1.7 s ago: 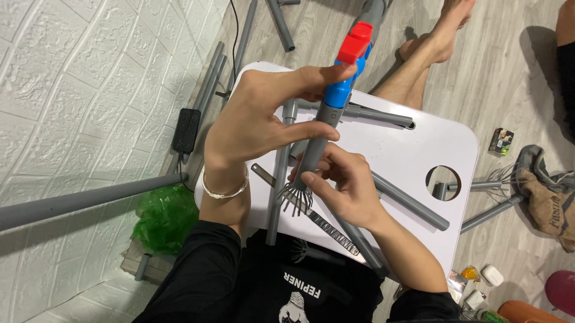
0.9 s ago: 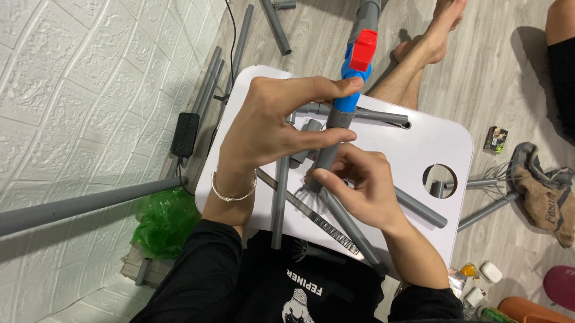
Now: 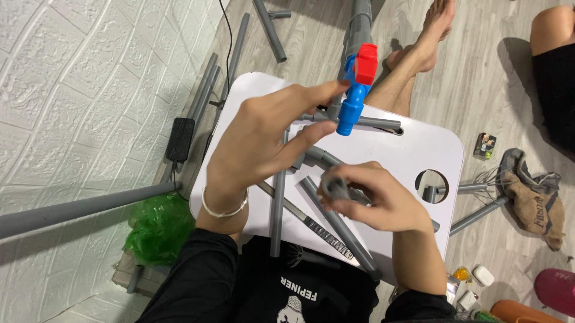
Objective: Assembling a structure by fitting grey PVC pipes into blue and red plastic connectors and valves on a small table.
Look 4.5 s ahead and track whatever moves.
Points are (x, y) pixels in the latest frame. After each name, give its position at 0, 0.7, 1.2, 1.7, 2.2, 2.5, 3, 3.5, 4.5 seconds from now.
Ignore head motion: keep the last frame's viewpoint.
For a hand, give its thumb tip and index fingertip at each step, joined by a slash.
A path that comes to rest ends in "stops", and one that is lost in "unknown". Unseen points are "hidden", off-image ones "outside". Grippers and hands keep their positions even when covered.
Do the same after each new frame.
grey pipe frame with blue and red valve: (358, 81) (345, 90) (345, 90) (345, 90) (345, 90) (338, 31) (373, 64) (378, 81) (367, 86)
long grey pipe with frayed end: (337, 188) (351, 199) (353, 206) (337, 180) (360, 130) (352, 99) (407, 93) (422, 127) (381, 156)
left hand: (336, 131)/(342, 88) (362, 208)/(351, 186) (366, 210)/(344, 199) (366, 192)/(349, 172) (321, 91)/(320, 71) (316, 99)/(315, 97) (318, 99)/(311, 103) (295, 106)/(295, 94) (394, 106)/(391, 68)
right hand: (334, 208)/(324, 199) (343, 215)/(343, 198) (342, 204)/(330, 198) (339, 182)/(335, 180) (320, 118)/(404, 58) (324, 75)/(349, 39) (380, 82)/(408, 61) (392, 106)/(413, 80) (379, 150)/(374, 132)

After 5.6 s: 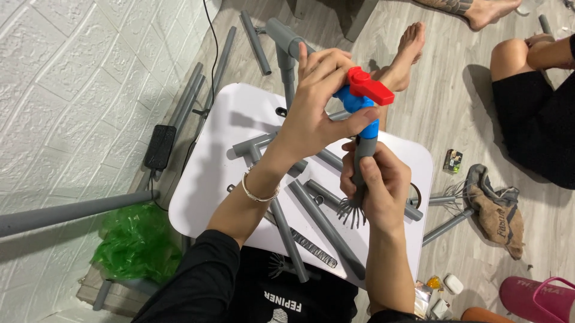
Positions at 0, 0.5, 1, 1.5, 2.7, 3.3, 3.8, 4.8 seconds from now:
grey pipe frame with blue and red valve: (356, 100) (362, 100) (362, 100) (372, 101) (377, 107) (376, 119) (372, 128) (382, 131)
long grey pipe with frayed end: (361, 174) (365, 177) (372, 162) (382, 152) (394, 150) (395, 157) (382, 185) (393, 167)
left hand: (378, 122)/(366, 92) (379, 119)/(367, 90) (379, 121)/(375, 78) (372, 139)/(366, 86) (386, 141)/(374, 85) (389, 137)/(378, 98) (383, 146)/(378, 100) (382, 154)/(381, 111)
right hand: (365, 158)/(349, 146) (376, 157)/(350, 145) (371, 151)/(360, 143) (375, 150)/(383, 134) (391, 144)/(386, 133) (378, 146)/(390, 127) (408, 157)/(374, 146) (375, 160)/(398, 144)

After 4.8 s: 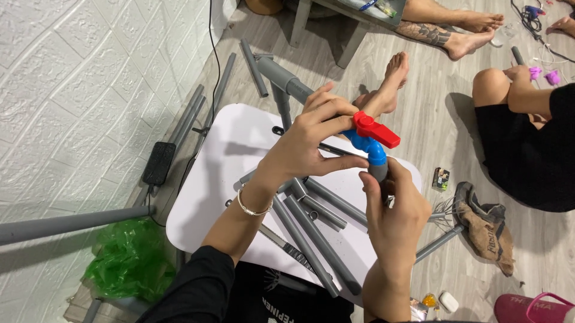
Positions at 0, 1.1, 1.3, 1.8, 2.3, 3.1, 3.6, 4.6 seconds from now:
grey pipe frame with blue and red valve: (364, 142) (337, 133) (329, 128) (284, 138) (276, 129) (292, 133) (294, 131) (291, 137)
long grey pipe with frayed end: (379, 179) (347, 203) (333, 199) (264, 199) (253, 191) (267, 193) (268, 191) (267, 197)
left hand: (369, 168)/(367, 130) (279, 126)/(283, 108) (274, 161)/(269, 142) (265, 155)/(268, 148) (262, 159)/(268, 145) (270, 155)/(269, 142) stops
right hand: (363, 173)/(383, 159) (336, 196)/(334, 180) (328, 200)/(322, 177) (316, 172)/(320, 153) (313, 165)/(314, 157) stops

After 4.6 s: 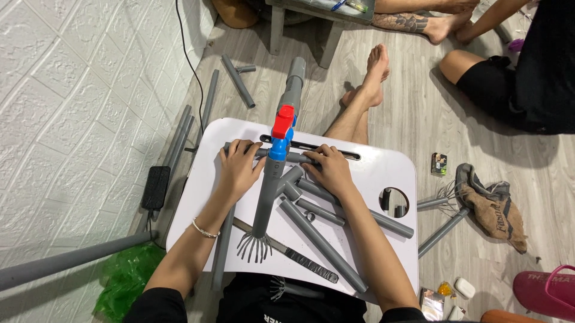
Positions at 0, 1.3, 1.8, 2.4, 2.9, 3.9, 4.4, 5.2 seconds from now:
grey pipe frame with blue and red valve: (281, 138) (285, 138) (285, 138) (280, 140) (274, 139) (283, 132) (268, 134) (270, 135)
long grey pipe with frayed end: (267, 200) (269, 200) (269, 200) (264, 203) (260, 203) (268, 194) (255, 198) (257, 201)
short grey pipe with frayed end: (298, 291) (298, 291) (298, 291) (298, 291) (298, 291) (298, 291) (322, 291) (359, 291)
right hand: (304, 164)/(305, 154) (304, 165)/(305, 155) (305, 165)/(305, 154) (303, 166)/(304, 155) (304, 166)/(304, 156) (283, 299)/(283, 290) (299, 285)/(299, 265) (359, 300)/(350, 281)

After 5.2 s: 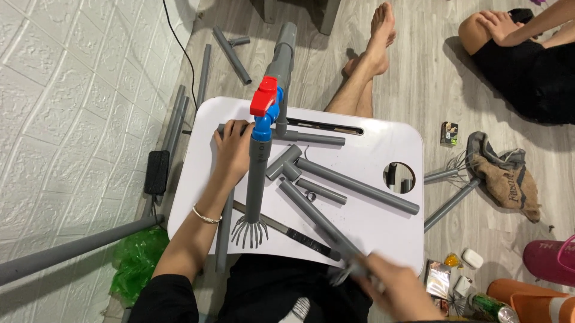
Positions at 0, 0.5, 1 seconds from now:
short grey pipe with frayed end: (361, 272) (350, 162) (353, 163)
right hand: (361, 281)/(352, 262) (363, 184)/(358, 162) (299, 247)/(296, 280)

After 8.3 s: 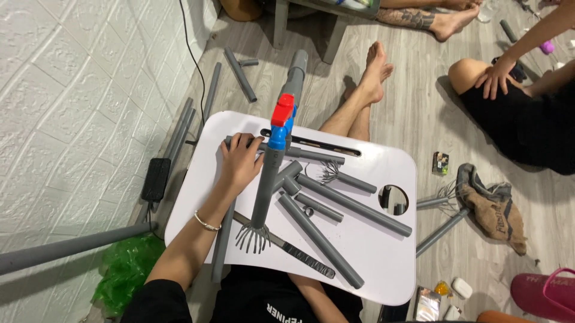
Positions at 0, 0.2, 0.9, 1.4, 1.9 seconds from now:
long grey pipe with frayed end: (266, 189) (270, 189) (268, 196) (265, 203) (267, 204)

